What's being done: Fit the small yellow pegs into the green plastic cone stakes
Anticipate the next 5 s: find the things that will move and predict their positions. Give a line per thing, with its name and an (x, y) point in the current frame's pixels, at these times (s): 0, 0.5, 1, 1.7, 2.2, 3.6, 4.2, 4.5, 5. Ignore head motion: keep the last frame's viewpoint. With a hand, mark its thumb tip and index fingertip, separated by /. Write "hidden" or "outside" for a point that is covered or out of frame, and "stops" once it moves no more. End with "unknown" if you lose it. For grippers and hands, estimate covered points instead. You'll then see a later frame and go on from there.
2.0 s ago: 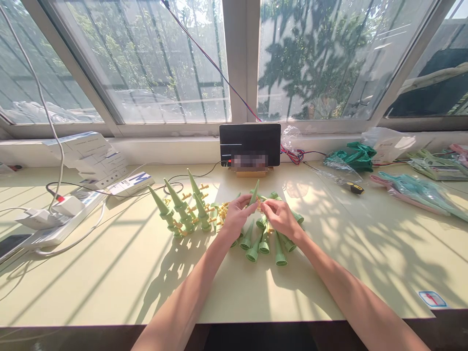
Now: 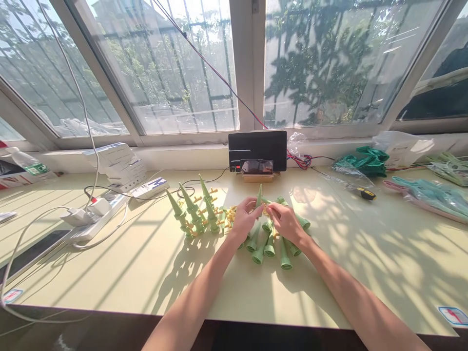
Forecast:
green plastic cone stake: (259, 199) (259, 199) (259, 199) (259, 199) (259, 199) (199, 182) (204, 190) stops
small yellow peg: (265, 207) (266, 207) (266, 207) (265, 207) (265, 206) (209, 187) (214, 194) stops
left hand: (267, 205)/(263, 205) (267, 206)/(262, 204) (267, 206)/(262, 205) (266, 206)/(261, 203) (266, 206)/(262, 203) (205, 188)/(200, 187) (210, 198)/(205, 195) stops

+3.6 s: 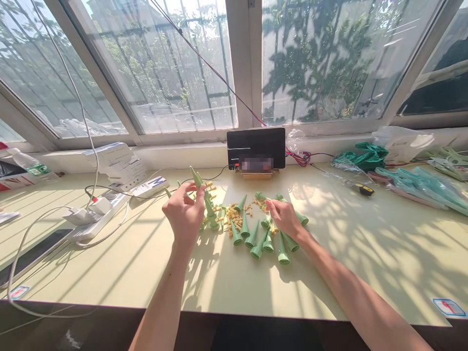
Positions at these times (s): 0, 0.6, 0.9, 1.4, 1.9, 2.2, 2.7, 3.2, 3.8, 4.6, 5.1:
green plastic cone stake: (197, 180) (203, 188) stops
green plastic cone stake: (266, 221) (266, 221) (266, 221) (266, 221) (266, 221) (266, 221) (266, 221) (265, 220) (259, 208) (257, 205) (251, 199)
left hand: (203, 186)/(199, 185) (208, 196)/(203, 193) (208, 197)/(203, 193) (209, 198)/(201, 193) (227, 191)/(227, 191) (257, 194)/(259, 194) (257, 205)/(260, 208) (257, 205)/(260, 208) (258, 198)/(259, 209) (260, 198)/(261, 205) (255, 195)/(255, 201)
right hand: (267, 202)/(270, 215) (266, 202)/(270, 217) (266, 203)/(271, 217) (265, 202)/(271, 217) (266, 202)/(272, 217) (271, 196)/(273, 210) (264, 208)/(267, 211) (263, 225)/(265, 221) (258, 213)/(257, 210) (258, 215)/(254, 205) (258, 213)/(255, 204)

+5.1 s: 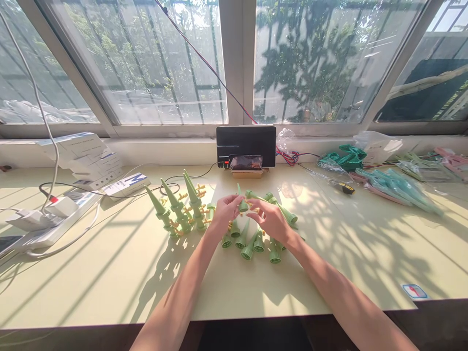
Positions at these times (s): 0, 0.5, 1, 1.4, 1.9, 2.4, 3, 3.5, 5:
green plastic cone stake: (242, 199) (234, 195) (232, 195) (230, 195) (231, 195) (234, 196) (242, 195) (247, 198) (247, 196)
small yellow peg: hidden hidden hidden hidden (239, 208) (246, 202) (261, 201) (259, 199) (257, 199)
left hand: (246, 195)/(245, 200) (237, 191)/(239, 194) (233, 191)/(236, 194) (230, 190)/(235, 192) (231, 189)/(235, 192) (236, 190)/(238, 193) (250, 197)/(249, 194) (251, 197)/(250, 197) (252, 196)/(251, 192)
right hand: (249, 213)/(246, 203) (240, 225)/(240, 221) (250, 213)/(249, 213) (246, 210)/(241, 211) (242, 212)/(243, 216) (250, 205)/(251, 211) (262, 199)/(265, 204) (262, 198)/(265, 196) (262, 201)/(261, 201)

